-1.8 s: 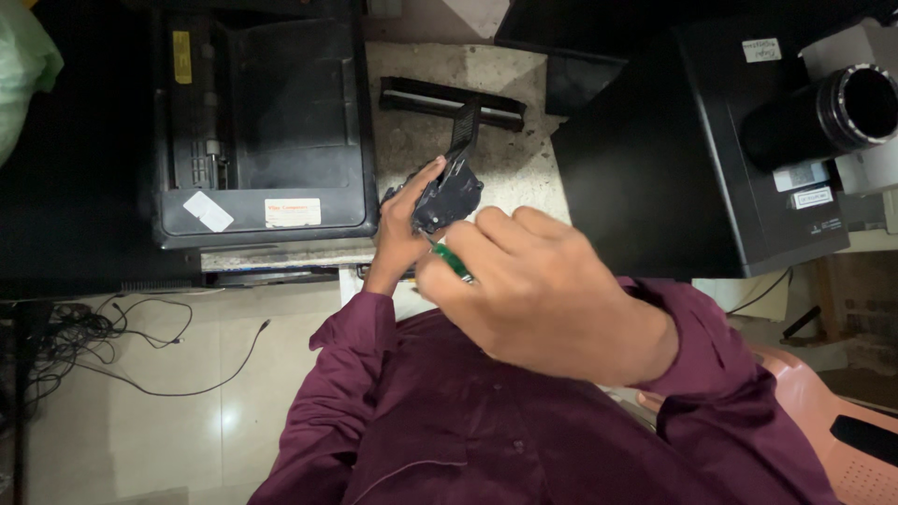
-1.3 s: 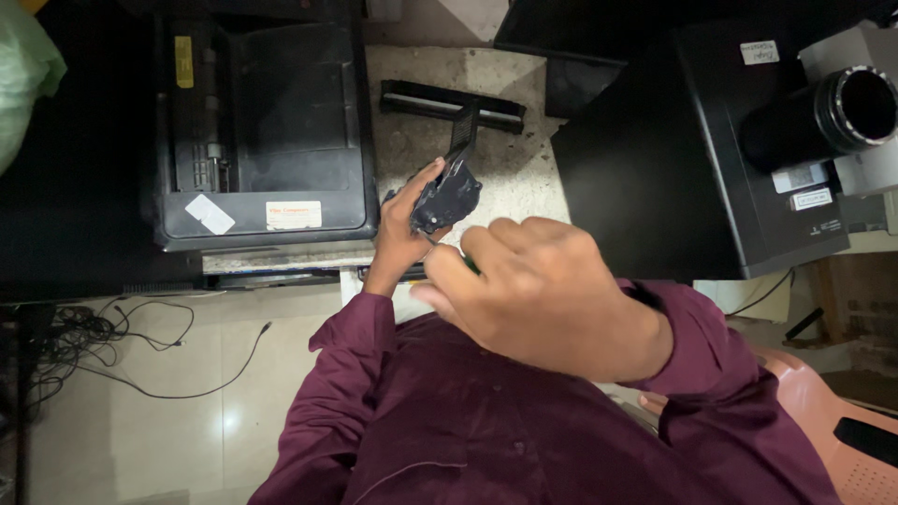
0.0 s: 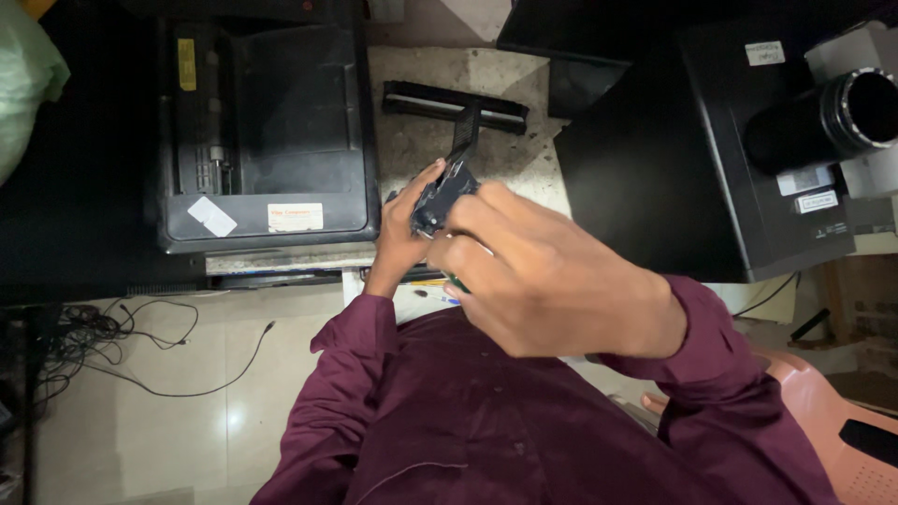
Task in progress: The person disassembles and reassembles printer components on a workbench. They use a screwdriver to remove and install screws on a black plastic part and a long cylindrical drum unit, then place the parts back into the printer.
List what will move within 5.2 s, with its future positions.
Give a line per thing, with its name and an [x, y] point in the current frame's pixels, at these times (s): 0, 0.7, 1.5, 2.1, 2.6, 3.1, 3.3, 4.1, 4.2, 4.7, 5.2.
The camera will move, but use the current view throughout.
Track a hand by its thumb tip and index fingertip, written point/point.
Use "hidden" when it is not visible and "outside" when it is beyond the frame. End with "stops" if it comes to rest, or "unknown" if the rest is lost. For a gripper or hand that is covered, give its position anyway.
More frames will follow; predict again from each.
large green-handled screwdriver: [456, 278] [461, 281] [450, 244] [459, 239] [459, 240] [473, 231] [482, 227] [476, 225] [479, 225] [526, 232] [515, 227]
left hand: [454, 228]/[440, 163] [452, 225]/[439, 163] [451, 221]/[440, 161] [452, 221]/[438, 162] [451, 223]/[439, 162] [451, 222]/[437, 161] [452, 221]/[438, 160] [456, 220]/[438, 159] [457, 221]/[439, 160] [452, 220]/[439, 159] [441, 215]/[439, 157]
right hand: [467, 296]/[448, 260] [452, 307]/[456, 259] [452, 280]/[472, 245] [458, 270]/[488, 237] [452, 269]/[486, 237] [482, 242]/[506, 221] [493, 237]/[519, 212] [484, 237]/[509, 210] [487, 235]/[512, 208] [526, 227]/[555, 198] [422, 243]/[419, 220]

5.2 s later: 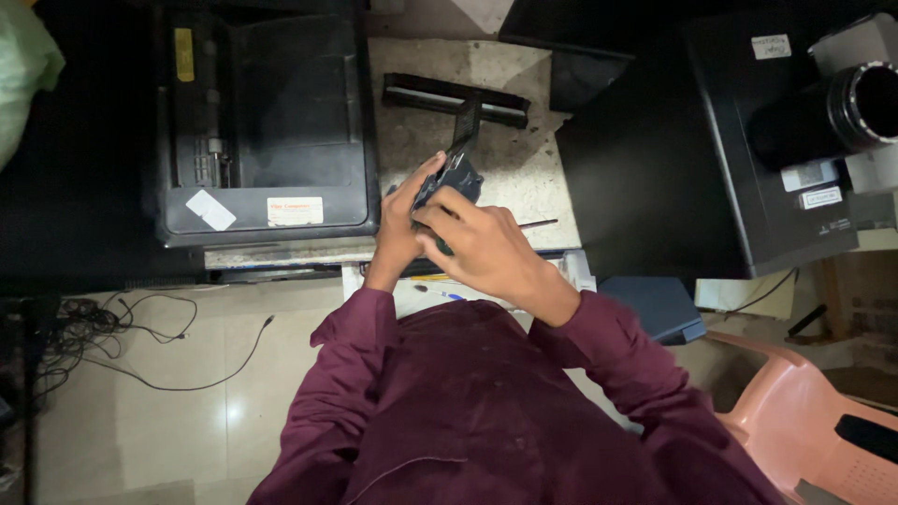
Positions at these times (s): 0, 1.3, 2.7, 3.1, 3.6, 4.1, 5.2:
black toner cartridge with green drum: [452, 180] [465, 194] stops
large green-handled screwdriver: [516, 227] [568, 221] [543, 153] [566, 186] stops
left hand: [442, 215]/[441, 157] [502, 229]/[533, 208] [483, 214]/[476, 185] [487, 210]/[489, 200] [473, 218]/[475, 214] [467, 223]/[472, 220] [528, 239]/[528, 224]
right hand: [423, 243]/[420, 220] [549, 225]/[548, 220] [521, 161]/[521, 156] [487, 212]/[496, 205] [533, 141]/[530, 134] [528, 138]/[523, 127] [565, 228]/[590, 212]

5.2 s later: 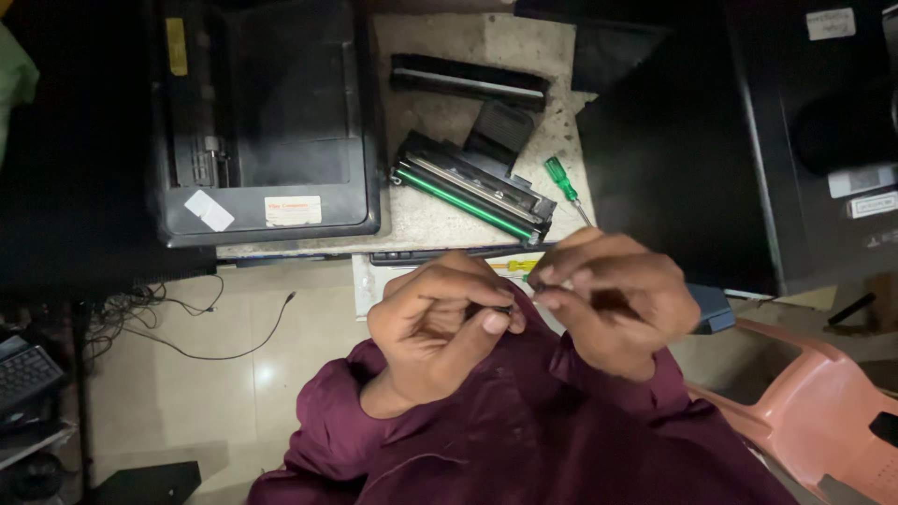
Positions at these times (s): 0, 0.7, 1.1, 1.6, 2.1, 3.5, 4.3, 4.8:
small dark screw: [505, 309] [498, 334] [499, 346] [500, 346] hidden hidden hidden hidden
small dark screw: [535, 293] [538, 346] [538, 353] [536, 355] hidden hidden hidden hidden
left hand: [501, 304]/[500, 291] [482, 328]/[492, 328] [484, 335]/[492, 339] [484, 336]/[495, 340] [494, 297]/[489, 288] [431, 267]/[428, 262] [426, 264]/[425, 259] [425, 245]/[429, 238]
right hand: [548, 289]/[579, 273] [548, 339]/[596, 321] [548, 344]/[595, 327] [547, 345]/[597, 328] [501, 298]/[505, 285] [550, 131]/[549, 125] [547, 134]/[546, 126] [569, 194]/[571, 193]

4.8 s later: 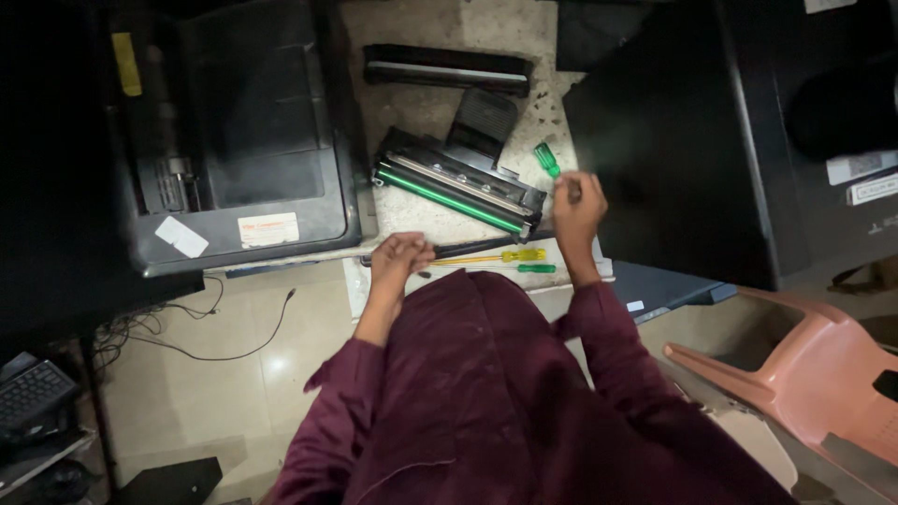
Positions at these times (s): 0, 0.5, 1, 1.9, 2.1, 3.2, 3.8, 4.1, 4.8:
black toner cartridge with green drum: [460, 180] [460, 180] [458, 179] [461, 181] [463, 183] [486, 227] [509, 325] [522, 333] [505, 285]
left hand: [417, 245]/[420, 237] [447, 193]/[436, 214] [503, 227]/[537, 172] [504, 234]/[539, 186] [504, 237]/[537, 184] [436, 255]/[431, 227] [477, 325]/[487, 228] [489, 338]/[510, 289] [481, 314]/[486, 274]
right hand: [563, 181]/[564, 179] [549, 226]/[553, 215] [539, 212]/[539, 203] [546, 213]/[546, 205] [528, 229]/[548, 197] [569, 241]/[561, 224] [526, 233]/[517, 228] [524, 198]/[501, 230] [482, 206]/[454, 219]

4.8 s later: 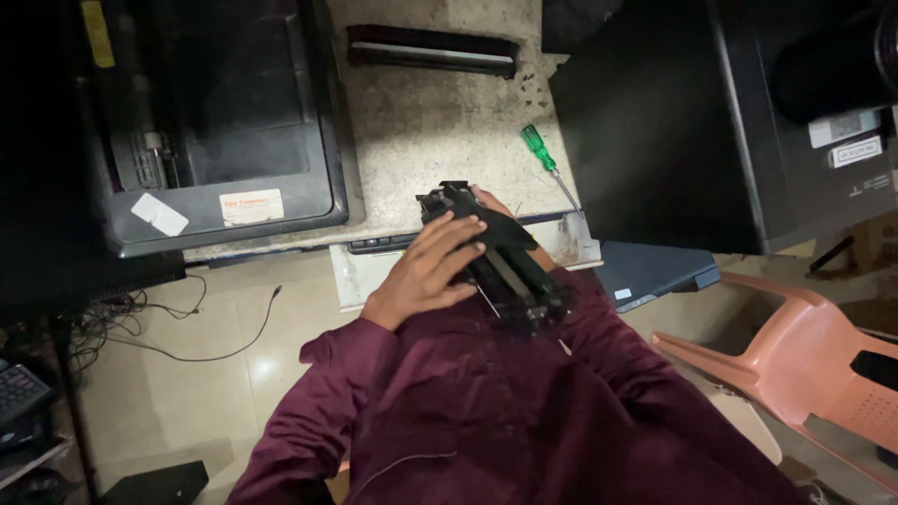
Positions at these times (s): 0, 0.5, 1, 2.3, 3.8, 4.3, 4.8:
black toner cartridge with green drum: [498, 260] [483, 230] [466, 214] [431, 158] stops
large green-handled screwdriver: [549, 163] [549, 163] [549, 163] [588, 76] [563, 69] [517, 61] [497, 56]
left hand: [474, 289]/[480, 245] [458, 249]/[457, 205] [462, 236]/[445, 205] [448, 192]/[405, 147] stops
right hand: [474, 187]/[445, 200] [459, 195]/[438, 192] [465, 190]/[444, 189] [643, 33]/outside [597, 17]/outside [499, 6]/outside [483, 21]/outside

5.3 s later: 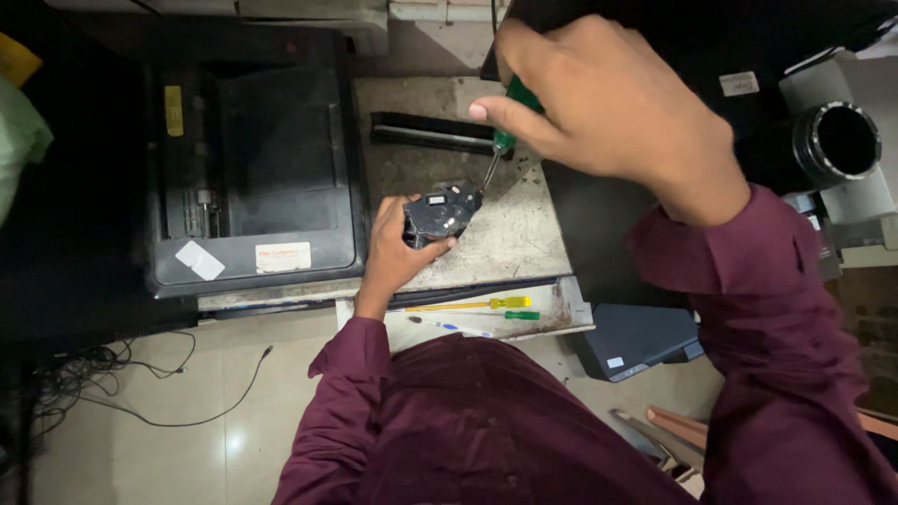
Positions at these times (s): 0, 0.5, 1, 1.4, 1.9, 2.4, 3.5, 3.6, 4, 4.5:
right hand: [480, 108]/[521, 70] [499, 98]/[532, 65] [501, 114]/[512, 81] [504, 132]/[484, 79] [487, 118]/[530, 83] [492, 107]/[521, 78] [509, 121]/[502, 94] [517, 124]/[506, 86] [470, 122]/[532, 77] [486, 132]/[516, 98]

